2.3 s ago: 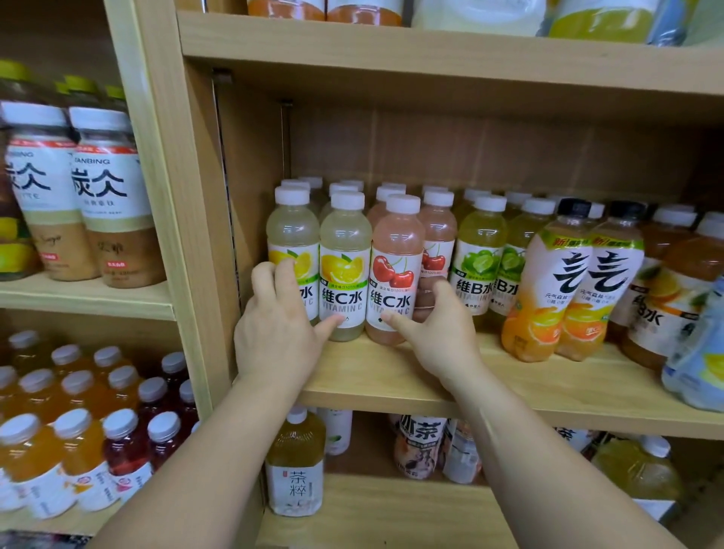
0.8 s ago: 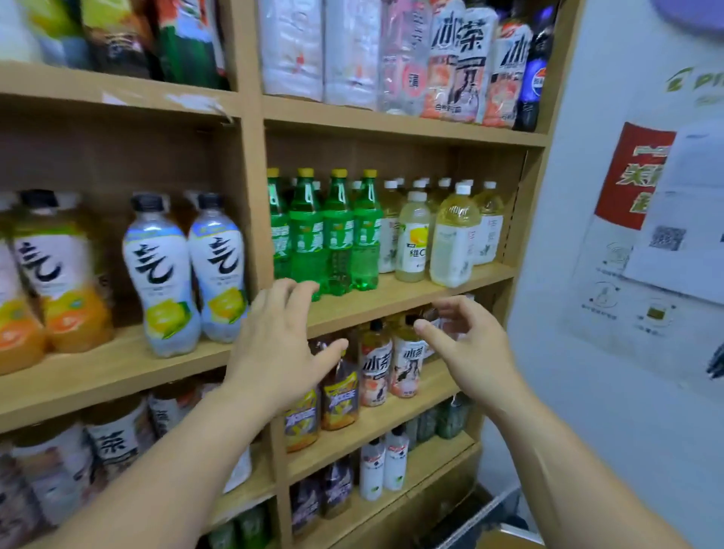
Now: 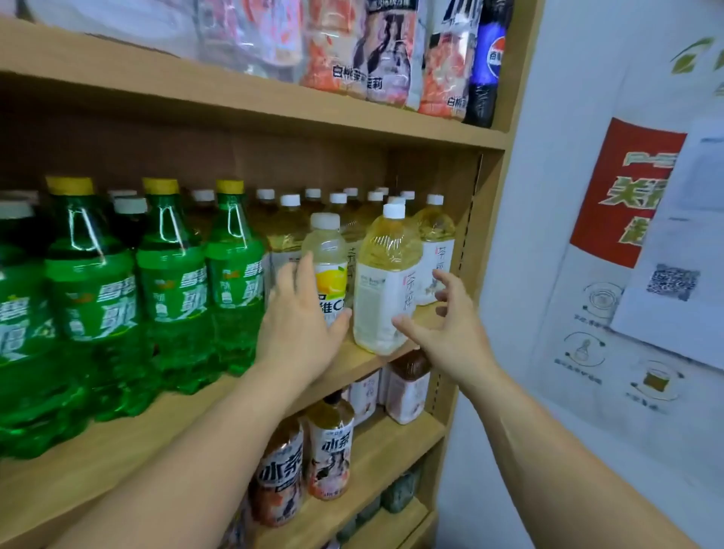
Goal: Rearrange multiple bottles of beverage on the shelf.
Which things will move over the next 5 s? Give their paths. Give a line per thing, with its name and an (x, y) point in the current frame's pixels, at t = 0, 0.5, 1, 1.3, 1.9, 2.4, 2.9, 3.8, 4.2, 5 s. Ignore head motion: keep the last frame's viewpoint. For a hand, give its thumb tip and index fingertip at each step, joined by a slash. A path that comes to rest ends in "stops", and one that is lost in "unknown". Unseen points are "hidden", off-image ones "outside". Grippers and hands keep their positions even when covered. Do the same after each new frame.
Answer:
lemon vitamin C water bottle: (326, 272) (322, 274) (299, 307) (299, 308) (314, 303) (314, 312) (185, 378) outside hidden hidden
large tea bottle with green leaf label: (387, 281) (388, 281) (359, 275) (353, 270) (360, 267) (354, 269) stops
left hand: (349, 306)/(304, 248) (345, 306)/(301, 258) (323, 334)/(263, 271) (322, 337)/(260, 272) (334, 333)/(279, 267) (333, 341)/(275, 276) (214, 411)/(104, 326) unknown
right hand: (393, 316)/(432, 269) (384, 324)/(425, 254) (347, 315)/(396, 250) (341, 311)/(385, 250) (355, 303)/(366, 252) (351, 296)/(341, 269) (248, 323)/(268, 276) outside unknown

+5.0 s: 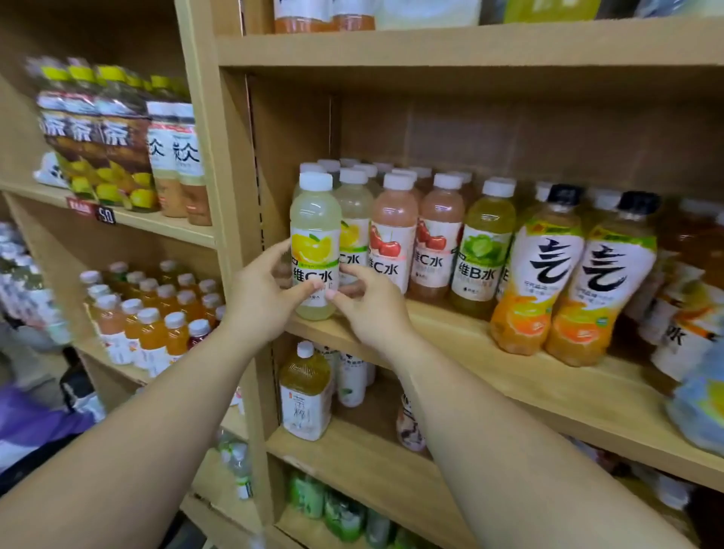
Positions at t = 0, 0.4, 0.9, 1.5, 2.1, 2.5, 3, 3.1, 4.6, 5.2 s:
lemon vitamin C water bottle: (316, 247) (292, 236) (281, 233) (284, 244) stops
amber tea bottle with white cap and label: (305, 392) (305, 392) (305, 392) (305, 392) (307, 391) (307, 388) (360, 474) (398, 508) outside outside
left hand: (321, 282)/(305, 237) (294, 268)/(282, 254) (285, 266)/(269, 254) (288, 392)/(275, 367) (290, 397)/(277, 361) (284, 392)/(292, 365) (344, 492)/(374, 425) (376, 530)/(412, 458) outside outside
right hand: (328, 291)/(338, 266) (304, 279)/(313, 267) (299, 285)/(308, 267) (349, 418)/(349, 401) (320, 395)/(339, 369) (299, 395)/(314, 354) (358, 484)/(394, 427) (398, 526)/(437, 461) outside outside

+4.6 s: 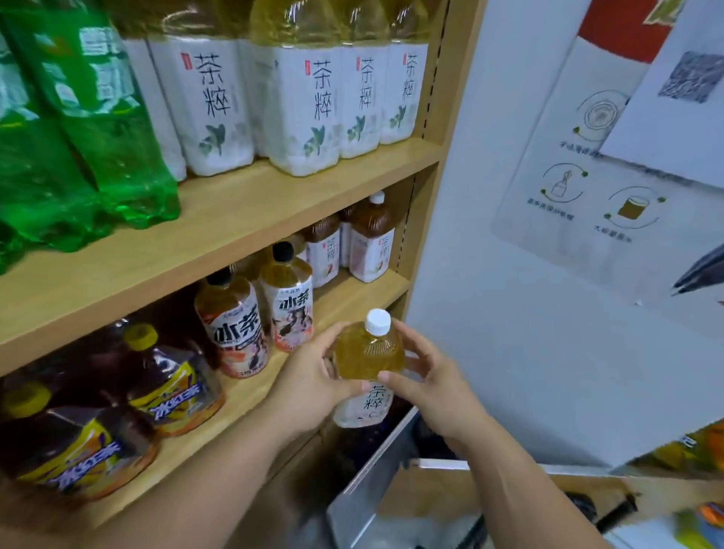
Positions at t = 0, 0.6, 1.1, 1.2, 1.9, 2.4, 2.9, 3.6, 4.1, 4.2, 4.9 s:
amber tea bottle with white cap and label: (368, 370) (358, 283) (329, 268) stops
black-capped peach iced tea bottle: (233, 324) (233, 324) (238, 322) (237, 322) (240, 320) (256, 353) (181, 456) outside outside outside outside
black-capped peach iced tea bottle: (287, 298) (287, 298) (287, 298) (287, 298) (288, 301) (311, 313) (263, 391) outside outside outside outside
left hand: (367, 390)/(364, 331) (365, 288)/(340, 246) (266, 320)/(232, 303) (255, 317)/(212, 306) (263, 313)/(202, 285) (279, 344)/(214, 321) (212, 450)/(115, 429) unknown
right hand: (384, 382)/(389, 328) (363, 286)/(359, 248) (332, 260)/(333, 243) (333, 259)/(338, 240) (289, 310)/(300, 274) (311, 322)/(307, 264) (261, 413)/(237, 334) outside outside outside outside

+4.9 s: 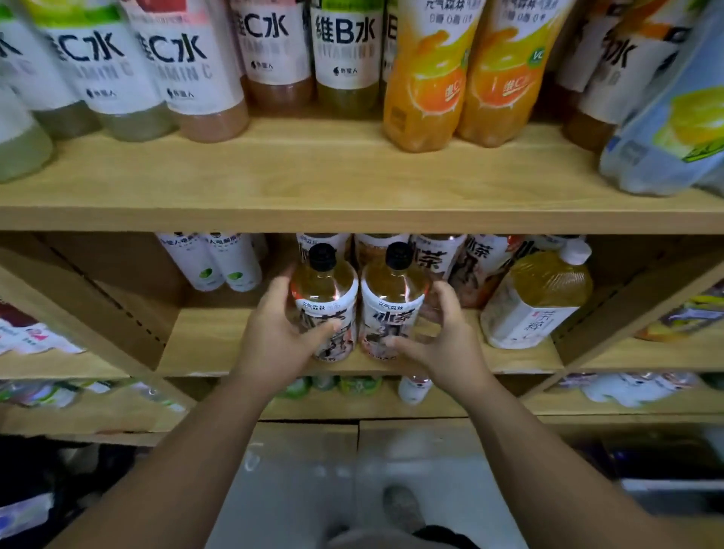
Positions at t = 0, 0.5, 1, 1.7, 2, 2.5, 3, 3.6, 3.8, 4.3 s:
black-capped peach iced tea bottle: (326, 303) (320, 298) (319, 291) (324, 296) (324, 296) (324, 296) (324, 296) hidden hidden hidden
black-capped peach iced tea bottle: (391, 301) (385, 295) (383, 290) (370, 293) (370, 293) (370, 293) (370, 293) hidden hidden hidden
yellow tea bottle with white cap and label: (536, 297) (536, 297) (536, 297) (538, 297) (532, 300) (550, 341) (684, 388) outside outside outside
left hand: (341, 324)/(308, 271) (330, 331)/(306, 292) (327, 325)/(295, 294) (529, 318)/(497, 260) (544, 320)/(513, 274) (571, 352)/(570, 295) (705, 400)/(700, 328) outside outside outside
right hand: (384, 341)/(414, 284) (376, 331)/(401, 290) (375, 331)/(407, 286) (568, 310)/(591, 275) (575, 305)/(577, 268) (588, 343)/(595, 296) outside outside outside outside

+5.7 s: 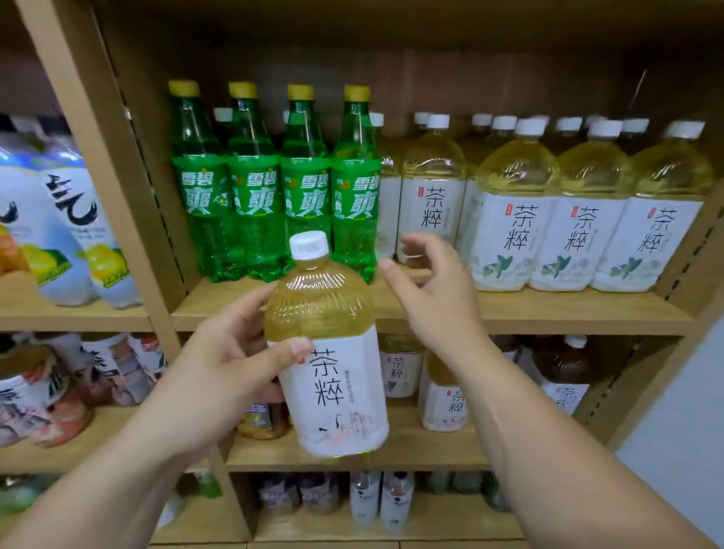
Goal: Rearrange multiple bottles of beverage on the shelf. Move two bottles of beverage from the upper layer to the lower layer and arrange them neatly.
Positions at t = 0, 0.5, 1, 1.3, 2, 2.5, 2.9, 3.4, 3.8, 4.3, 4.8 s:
yellow tea bottle with white cap and label: (326, 349) (277, 245) (362, 222) (370, 220) (368, 211) (369, 208) (373, 187) stops
green Sprite bottle: (356, 185) (358, 190) (455, 214) (463, 215) (458, 214) (438, 202) (439, 193) stops
left hand: (311, 351)/(310, 293) (251, 223)/(252, 191) (357, 203)/(350, 160) (371, 232)/(333, 166) (369, 237)/(329, 158) (371, 234)/(333, 158) outside outside outside outside outside
right hand: (382, 260)/(396, 239) (331, 237)/(373, 218) (418, 267)/(455, 234) (425, 269)/(467, 233) (426, 263)/(465, 238) (408, 242)/(452, 236) outside outside outside outside outside

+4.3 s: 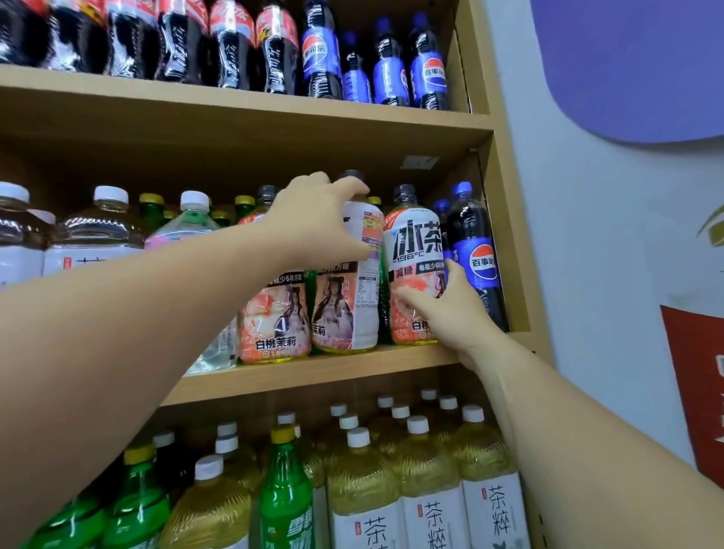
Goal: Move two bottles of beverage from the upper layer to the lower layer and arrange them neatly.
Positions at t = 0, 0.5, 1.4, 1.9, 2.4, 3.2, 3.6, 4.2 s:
black-capped peach iced tea bottle: (347, 266) (361, 258) (252, 298) outside hidden hidden outside outside
black-capped peach iced tea bottle: (414, 266) (422, 263) (442, 253) outside hidden outside outside outside
left hand: (374, 244)/(367, 183) (399, 259)/(400, 181) (327, 326)/(305, 183) unknown
right hand: (393, 293)/(424, 267) (397, 291)/(432, 272) (358, 336)/(430, 247) unknown

